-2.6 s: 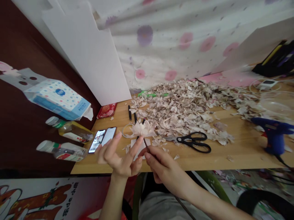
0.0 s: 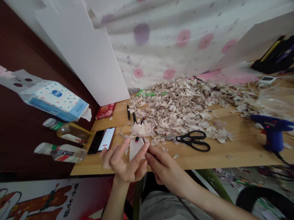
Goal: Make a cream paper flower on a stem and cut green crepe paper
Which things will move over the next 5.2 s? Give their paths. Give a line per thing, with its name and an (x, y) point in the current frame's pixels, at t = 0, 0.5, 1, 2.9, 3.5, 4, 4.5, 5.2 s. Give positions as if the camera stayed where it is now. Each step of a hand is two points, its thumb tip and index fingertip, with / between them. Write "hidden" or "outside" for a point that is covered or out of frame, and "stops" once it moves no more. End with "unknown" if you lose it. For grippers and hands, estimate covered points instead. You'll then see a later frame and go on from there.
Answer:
cream paper flower on a brown stem: (142, 130) (143, 131) (144, 131) (226, 144) (227, 168) (197, 153) (171, 121) (170, 115)
left hand: (146, 159)/(145, 144) (156, 160)/(157, 163) unknown

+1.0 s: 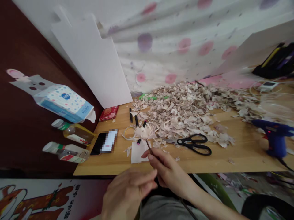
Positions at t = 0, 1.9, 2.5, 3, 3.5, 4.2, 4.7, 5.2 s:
cream paper flower on a brown stem: (145, 133) (217, 143) (216, 163) (193, 152) (171, 124) (170, 118) (166, 119) (171, 125)
right hand: (148, 154)/(144, 161) (210, 209)/(183, 174) outside/(190, 204) (192, 211)/(181, 192) (156, 156)/(158, 149) (156, 138)/(163, 148) (155, 143)/(165, 150) (156, 146)/(157, 147)

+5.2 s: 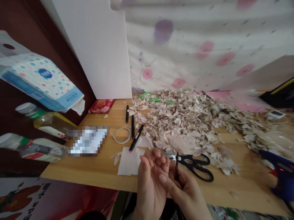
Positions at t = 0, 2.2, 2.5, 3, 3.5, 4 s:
cream paper flower on a brown stem: (182, 145) (206, 152) (207, 156) (182, 136) (173, 138) (173, 140)
left hand: (144, 154)/(153, 161) (143, 161)/(149, 191) (153, 159)/(163, 182) (156, 168)/(151, 177) (174, 149)/(169, 151) (177, 150)/(169, 154)
right hand: (160, 173)/(158, 169) (173, 164)/(165, 162) (171, 173)/(163, 173) (169, 165)/(167, 155) (178, 165)/(175, 181) (179, 170)/(176, 184)

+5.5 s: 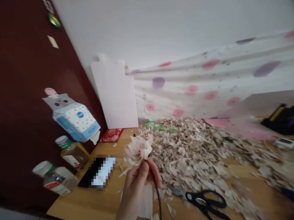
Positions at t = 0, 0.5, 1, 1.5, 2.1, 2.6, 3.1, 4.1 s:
cream paper flower on a brown stem: (139, 151) (146, 170) (129, 143) (139, 123) (170, 126) (168, 128) (152, 124) (156, 122)
blue hot glue gun: (288, 193) (271, 179) (257, 168) (246, 158) (275, 171) (227, 177) (218, 175) (201, 172)
left hand: (150, 163)/(158, 176) (140, 174)/(141, 172) (135, 146)/(135, 145) (147, 129)/(150, 134) (189, 135)/(179, 139) (179, 135)/(177, 145) (161, 131)/(162, 138) (166, 134)/(161, 143)

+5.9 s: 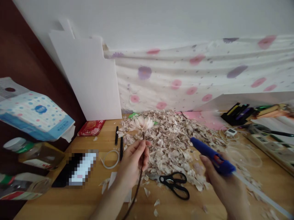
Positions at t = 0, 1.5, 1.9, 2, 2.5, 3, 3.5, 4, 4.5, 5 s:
cream paper flower on a brown stem: (143, 125) (96, 160) (84, 165) (80, 167) (64, 177) (86, 164) (102, 159) (108, 158) (111, 158) (111, 158)
blue hot glue gun: (215, 158) hidden hidden (190, 175) stops
small cream paper petal: (104, 187) (104, 187) (104, 187) (104, 187) (105, 185) (101, 174) (99, 172) (108, 165) (111, 162) (113, 162)
left hand: (149, 141)/(151, 146) (91, 183)/(94, 182) (74, 188)/(77, 181) (68, 190)/(71, 182) (47, 206)/(53, 195) (73, 189)/(81, 183) (87, 185)/(97, 176) (92, 184)/(101, 175) (97, 185)/(106, 174) (97, 186)/(107, 172)

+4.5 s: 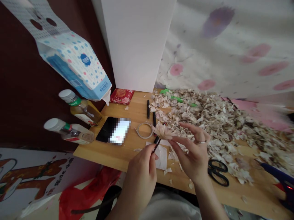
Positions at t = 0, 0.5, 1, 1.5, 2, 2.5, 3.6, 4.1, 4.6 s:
cream paper flower on a brown stem: (164, 133) (164, 133) (164, 133) (167, 134) (166, 134) (166, 134) (176, 133) (187, 131) (199, 134)
left hand: (151, 155)/(157, 147) (152, 156)/(159, 146) (152, 155)/(158, 146) (154, 157)/(162, 147) (153, 158)/(162, 147) (153, 158)/(161, 146) (166, 156)/(171, 145) (177, 155)/(181, 143) (190, 156)/(191, 146)
right hand: (172, 138)/(170, 139) (173, 137)/(171, 138) (180, 144)/(176, 141) (176, 151)/(166, 142) (173, 151)/(166, 142) (174, 152)/(166, 143) (189, 154)/(181, 144) (198, 154)/(192, 144) (215, 158)/(207, 146)

